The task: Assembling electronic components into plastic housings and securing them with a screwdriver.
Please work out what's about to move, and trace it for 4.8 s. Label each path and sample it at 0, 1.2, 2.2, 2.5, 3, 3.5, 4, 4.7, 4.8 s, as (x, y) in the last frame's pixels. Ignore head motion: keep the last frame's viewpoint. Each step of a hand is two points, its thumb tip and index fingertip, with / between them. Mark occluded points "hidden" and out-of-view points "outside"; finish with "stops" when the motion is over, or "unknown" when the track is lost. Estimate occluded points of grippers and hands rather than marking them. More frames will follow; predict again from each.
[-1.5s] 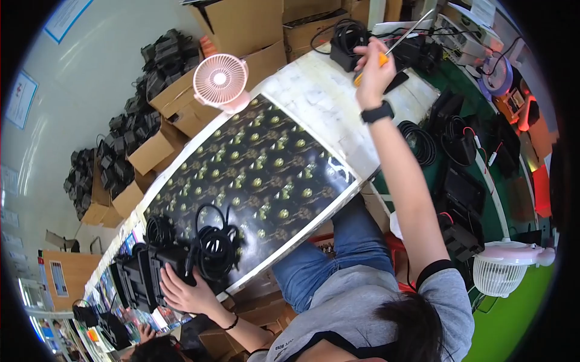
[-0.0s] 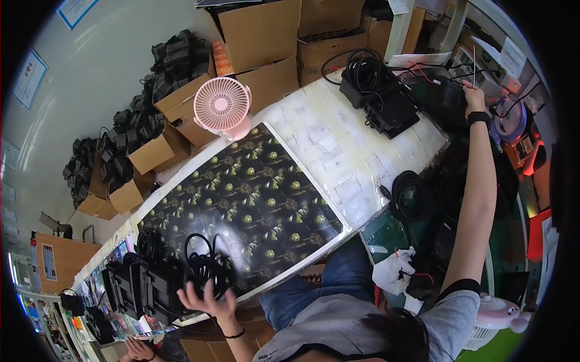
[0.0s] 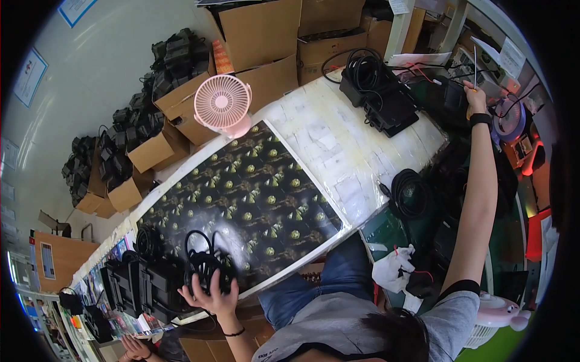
yellow-handled screwdriver: (476, 81) (276, 169) (292, 192) (307, 190) (340, 180) (324, 187) (330, 201) (326, 205) (325, 204)
black hinged plastic housing: (448, 100) (236, 249) (271, 245) (274, 239) (294, 222) (282, 237) (281, 245) (277, 246) (276, 245)
coiled black cable: hidden (246, 217) (294, 241) (291, 252) (184, 239) stops
left hand: (222, 281)/(209, 276) (233, 259)/(213, 246) (263, 325)/(253, 312) (255, 270)/(245, 257) (214, 280)/(202, 274) (273, 297)/(297, 295) (256, 293)/(248, 280) (275, 313)/(264, 296) (270, 313)/(256, 296)
right hand: (462, 83)/(461, 79) (263, 183)/(256, 182) (282, 211)/(280, 183) (289, 203)/(288, 176) (316, 187)/(322, 163) (301, 196)/(303, 171) (304, 205)/(307, 179) (300, 209)/(301, 185) (300, 208)/(301, 185)

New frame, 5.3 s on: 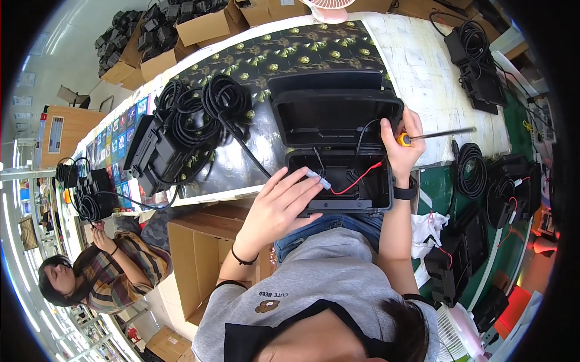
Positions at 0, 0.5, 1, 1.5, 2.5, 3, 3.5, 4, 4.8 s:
yellow-handled screwdriver: (414, 138) (409, 139) (410, 137) (394, 118) (389, 123) (389, 130) (389, 134) (393, 133) (396, 144)
black hinged plastic housing: (338, 147) (327, 142) (320, 144) (319, 129) (312, 127) (313, 132) (314, 131) (308, 125) (313, 136)
left hand: (314, 212)/(318, 182) (299, 187)/(288, 156) (303, 198)/(286, 187) (297, 158)/(279, 142) (307, 177)/(280, 138) (289, 152)/(267, 136) (280, 138)/(266, 131) (295, 176)/(274, 130) (293, 186)/(275, 142)
right hand: (383, 120)/(398, 98) (371, 131)/(382, 111) (378, 141)/(379, 113) (367, 116)/(366, 103) (366, 119)/(360, 107) (368, 121)/(360, 111) (365, 123)/(359, 114) (372, 123)/(366, 119) (361, 134)/(365, 124)

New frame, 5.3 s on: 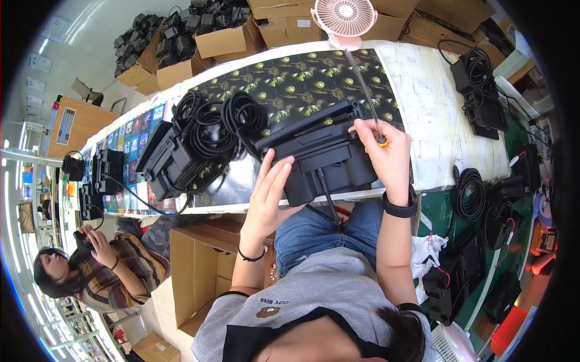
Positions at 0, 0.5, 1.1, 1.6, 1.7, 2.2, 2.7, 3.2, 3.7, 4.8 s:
yellow-handled screwdriver: (379, 131) (381, 131) (383, 128) (381, 132) (382, 132) (388, 155) (375, 183) (371, 186) (358, 185) (339, 188)
black hinged plastic housing: (323, 154) (318, 151) (320, 150) (319, 150) (318, 148) (318, 120) (319, 119) (316, 119) (306, 117) (296, 114)
left hand: (302, 199)/(291, 161) (302, 194)/(282, 140) (304, 193)/(278, 136) (304, 190)/(287, 155) (304, 189)/(287, 155) (314, 159)/(292, 133) (303, 151)/(288, 122) (304, 156)/(286, 123) (294, 155)/(273, 119) (287, 153)/(270, 121)
right hand: (358, 125)/(358, 122) (358, 123)/(355, 119) (358, 124)/(357, 121) (354, 142)/(358, 121) (355, 139)/(359, 120) (380, 164)/(395, 140) (379, 196)/(381, 179) (375, 198)/(376, 180) (365, 191)/(354, 177) (345, 196)/(339, 178)

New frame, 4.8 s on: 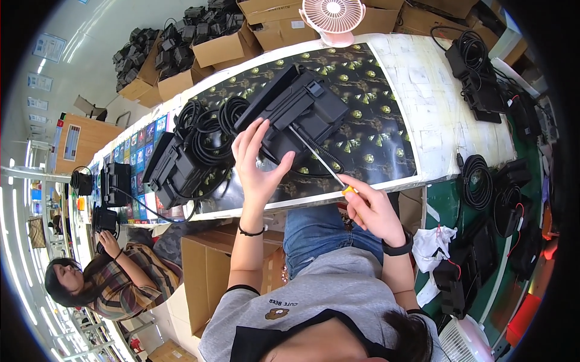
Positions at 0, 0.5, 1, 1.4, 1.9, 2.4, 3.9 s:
yellow-handled screwdriver: (343, 185) (404, 175) (420, 146) (380, 120) (383, 113) (311, 116) (517, 111)
black hinged plastic housing: (295, 114) (300, 113) (307, 128) (308, 157) (309, 165) (263, 165) (196, 145)
left hand: (289, 153)/(269, 123) (291, 123)/(276, 98) (311, 133)/(316, 117) (308, 171)/(316, 167) (309, 187)/(316, 179) (291, 196)/(286, 164) (334, 202)/(349, 182)
right hand: (349, 193)/(342, 175) (403, 187)/(397, 160) (407, 157)/(409, 139) (358, 131)/(369, 114) (353, 129)/(370, 114) (306, 133)/(311, 119) (513, 116)/(515, 114)

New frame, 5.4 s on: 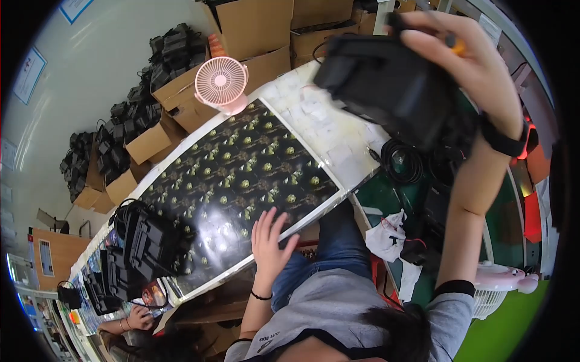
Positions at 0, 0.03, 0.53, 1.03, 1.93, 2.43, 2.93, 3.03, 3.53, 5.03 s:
yellow-handled screwdriver: (449, 39) (431, 42) (295, 174) (313, 175) (312, 181) (313, 183) (315, 185) (316, 185) (316, 185) (314, 173)
black hinged plastic housing: (385, 86) (365, 93) (247, 202) (261, 197) (261, 205) (262, 207) (262, 208) (263, 208) (263, 209) (259, 216)
left hand: (292, 233)/(282, 212) (288, 233)/(274, 212) (214, 251)/(183, 224) (237, 245)/(238, 239) (269, 257)/(253, 242) (303, 245)/(311, 223) (308, 250)/(308, 223) (309, 250)/(308, 224) (310, 249)/(305, 230) (262, 252)/(237, 238)
right hand: (419, 42)/(413, 21) (392, 48)/(387, 25) (286, 206)/(272, 189) (295, 189)/(293, 162) (296, 198)/(301, 183) (296, 200)/(305, 185) (299, 203)/(313, 185) (300, 204)/(314, 186) (301, 204)/(313, 184) (305, 179)/(301, 157)

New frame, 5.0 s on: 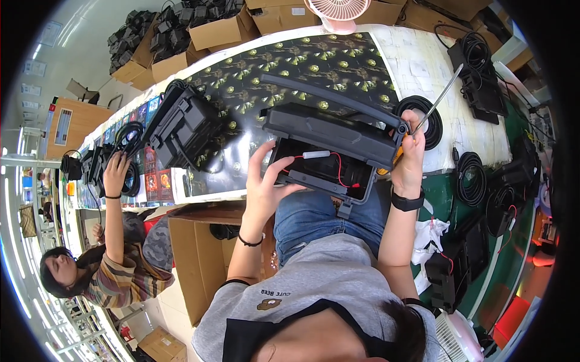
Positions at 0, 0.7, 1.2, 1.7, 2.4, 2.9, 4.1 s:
yellow-handled screwdriver: (412, 135) (410, 129) (407, 130) (417, 122) (389, 153) (398, 124) (393, 175)
black hinged plastic housing: (331, 145) (330, 130) (326, 128) (334, 129) (326, 127) (330, 123) (333, 109)
left hand: (307, 184)/(290, 156) (304, 149)/(278, 136) (283, 138)/(272, 127) (313, 163)/(289, 138) (318, 163)/(287, 133) (296, 130)/(286, 121) (322, 113)/(326, 100)
right hand: (407, 136)/(404, 111) (383, 144)/(393, 126) (380, 153)/(390, 135) (388, 119)/(397, 107) (364, 154)/(370, 135) (364, 121)/(377, 115) (383, 178)/(400, 149)

